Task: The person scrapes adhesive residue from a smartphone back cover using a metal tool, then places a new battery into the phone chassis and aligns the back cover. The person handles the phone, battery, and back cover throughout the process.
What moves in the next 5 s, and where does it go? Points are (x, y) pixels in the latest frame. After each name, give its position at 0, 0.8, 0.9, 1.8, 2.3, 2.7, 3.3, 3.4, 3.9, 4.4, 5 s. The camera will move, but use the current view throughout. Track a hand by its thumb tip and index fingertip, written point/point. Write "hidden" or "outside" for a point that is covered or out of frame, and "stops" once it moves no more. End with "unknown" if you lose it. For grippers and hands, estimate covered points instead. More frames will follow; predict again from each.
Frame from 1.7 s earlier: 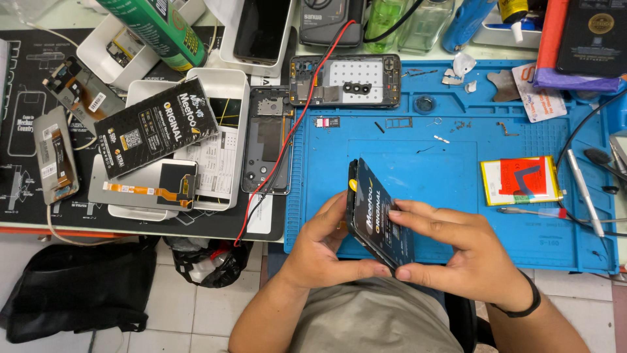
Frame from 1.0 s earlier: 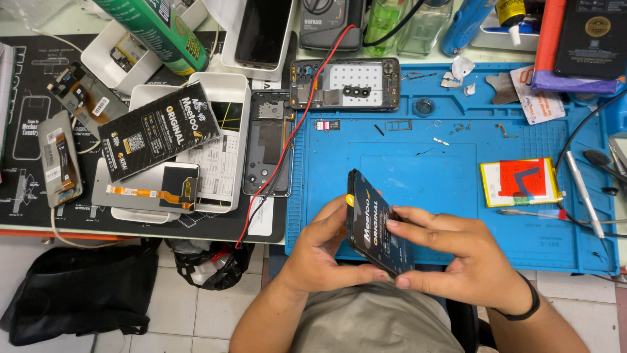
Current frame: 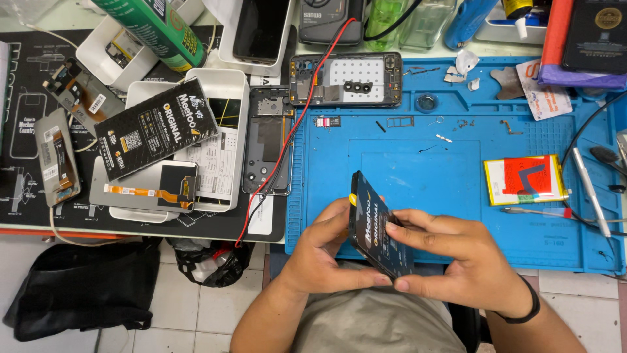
black smartphone chassis with screen: (379, 227) (380, 230) (382, 230) (362, 207) (348, 193) (353, 195) (350, 194) (347, 190) (351, 193) (371, 210) (373, 214)
left hand: (381, 285)/(369, 206) (383, 289)/(378, 218) (383, 288)/(377, 217) (365, 234)/(334, 166) (355, 209)/(311, 154) (364, 214)/(314, 156) (348, 203)/(312, 158) (338, 198)/(309, 158) (347, 202)/(312, 160) (376, 230)/(337, 165) (380, 239)/(352, 168)
right hand: (401, 286)/(393, 226) (402, 293)/(394, 231) (401, 293)/(394, 232) (417, 262)/(397, 209) (394, 242)/(403, 222) (391, 250)/(393, 217) (391, 240)/(404, 211) (396, 232)/(407, 211) (393, 240)/(400, 209) (414, 237)/(389, 204) (395, 227)/(374, 193)

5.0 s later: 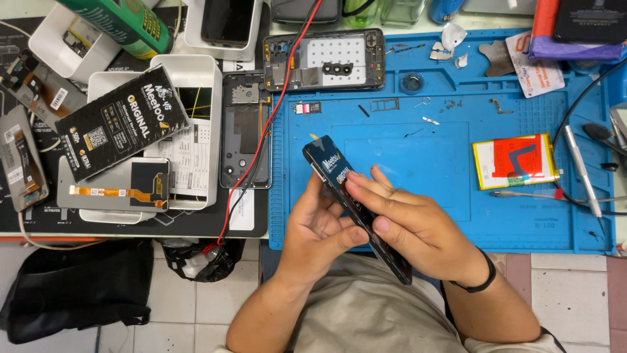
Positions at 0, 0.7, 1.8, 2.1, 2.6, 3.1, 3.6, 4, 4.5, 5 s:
black smartphone chassis with screen: (355, 208) (362, 210) (361, 213) (360, 213) (361, 207) (342, 182) (363, 170) (374, 171) (359, 178) (372, 182)
left hand: (362, 235)/(332, 159) (368, 240)/(343, 159) (366, 253)/(353, 171) (364, 253)/(354, 172) (368, 243)/(352, 166) (357, 206)/(304, 136) (391, 219)/(313, 141) (341, 217)/(299, 160) (353, 204)/(338, 158) (368, 220)/(361, 177)
right hand: (378, 222)/(355, 186) (381, 228)/(361, 191) (381, 234)/(363, 198) (381, 234)/(363, 198) (379, 226)/(361, 194) (386, 241)/(389, 199) (395, 221)/(402, 194) (417, 218)/(413, 184) (403, 209)/(419, 176) (368, 194)/(376, 182)

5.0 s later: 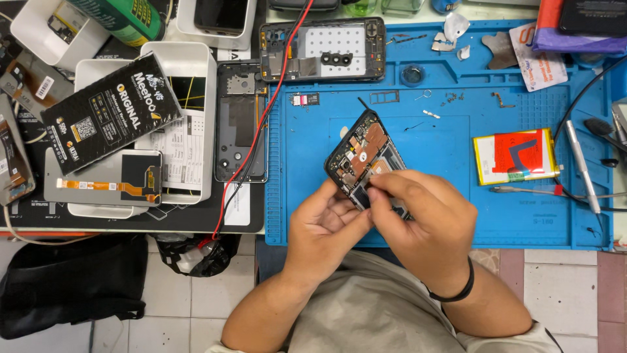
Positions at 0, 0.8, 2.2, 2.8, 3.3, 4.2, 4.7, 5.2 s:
black smartphone chassis with screen: (374, 175) (377, 177) (380, 181) (402, 203) (399, 203) (399, 211) (371, 174) (366, 173)
left hand: (370, 214)/(363, 169) (371, 220)/(367, 183) (370, 223)/(366, 181) (381, 233)/(380, 184) (377, 238)/(376, 190) (372, 239)/(370, 208) (363, 212)/(345, 184) (357, 209)/(336, 184)
right hand: (371, 187)/(379, 175) (372, 198)/(373, 183) (381, 207)/(379, 182) (400, 207)/(392, 185) (397, 206)/(395, 193) (394, 206)/(387, 184) (384, 222)/(415, 148) (406, 198)/(417, 154)

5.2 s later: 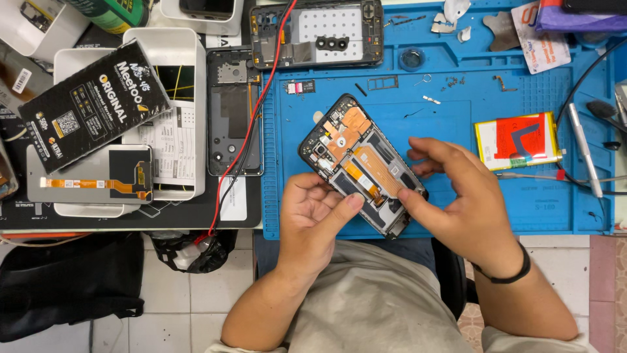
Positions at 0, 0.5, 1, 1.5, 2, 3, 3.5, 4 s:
black smartphone chassis with screen: (362, 166) (362, 172) (361, 173) (376, 181) (378, 184) (352, 163) (367, 194) (372, 181)
left hand: (354, 204)/(331, 178) (360, 210)/(337, 184) (346, 205)/(327, 176) (358, 216)/(348, 183) (363, 219)/(354, 193) (343, 194)/(323, 168) (344, 247)/(334, 203) (378, 263)/(369, 230)
right hand: (404, 191)/(416, 145) (403, 173)/(408, 173) (408, 191)/(405, 161) (375, 198)/(369, 168) (375, 187)/(369, 168) (393, 195)/(401, 143) (422, 178)/(410, 168) (413, 166)/(404, 153)

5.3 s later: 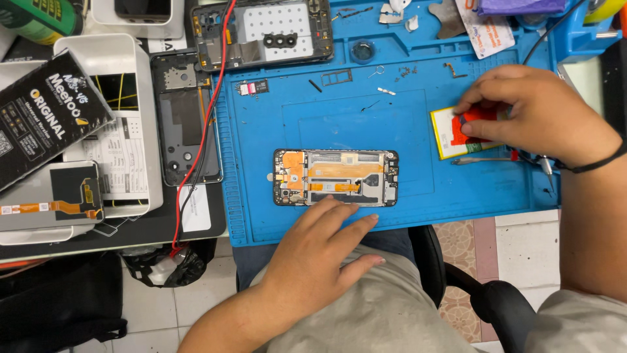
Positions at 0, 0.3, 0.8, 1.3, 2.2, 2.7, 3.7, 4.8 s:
yellow-edged phone battery: (470, 130) (470, 130) (470, 130) (470, 130) (452, 112) (471, 120) (320, 181) (295, 188)
red translucent plastic film: (473, 126) (472, 130) (447, 33) (435, 29) (436, 36) stops
left hand: (378, 264)/(370, 220) (382, 274)/(374, 225) (384, 279)/(371, 225) (384, 282)/(373, 226) (388, 291)/(377, 228) (384, 293)/(376, 230) (379, 300)/(379, 231) (379, 299)/(380, 228)
right hand: (468, 133)/(459, 108) (470, 123)/(474, 112) (455, 22)/(455, 13) (473, 17)/(478, 19) (476, 135)/(495, 86) (516, 109)/(522, 82) (358, 175)/(339, 146) (339, 184)/(321, 149)

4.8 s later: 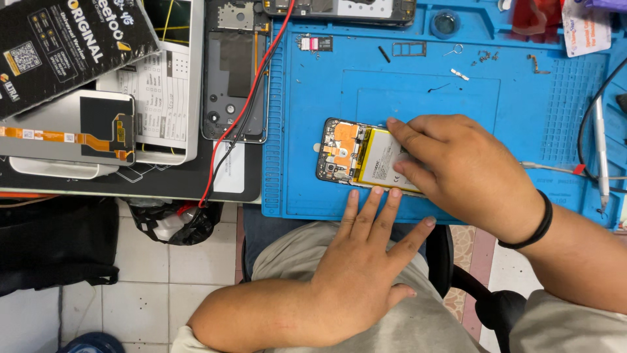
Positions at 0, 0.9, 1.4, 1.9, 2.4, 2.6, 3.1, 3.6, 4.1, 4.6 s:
black smartphone chassis with screen: (382, 159) (385, 158) (383, 159) (381, 160) (384, 160) (382, 162) (389, 169) (408, 121) (372, 168) (371, 122)
yellow-edged phone battery: (397, 163) (393, 160) (397, 162) (395, 164) (399, 165) (397, 166) (407, 174) (413, 142) (400, 148) (388, 153)
left hand: (412, 294)/(431, 222) (413, 294)/(425, 222) (420, 282)/(413, 207) (405, 266)/(412, 191) (411, 264)/(403, 194) (416, 262)/(402, 191) (406, 254)/(384, 209) (405, 161)/(392, 128) (394, 186)/(391, 139) (387, 175)/(369, 141)
right hand: (399, 167)/(388, 124) (397, 180)/(397, 141) (399, 179)/(396, 144) (398, 183)/(394, 146) (421, 182)/(419, 136) (415, 187)/(421, 135) (423, 175)/(419, 143) (436, 168)/(432, 133) (413, 228)/(469, 211) (422, 198)/(449, 176)

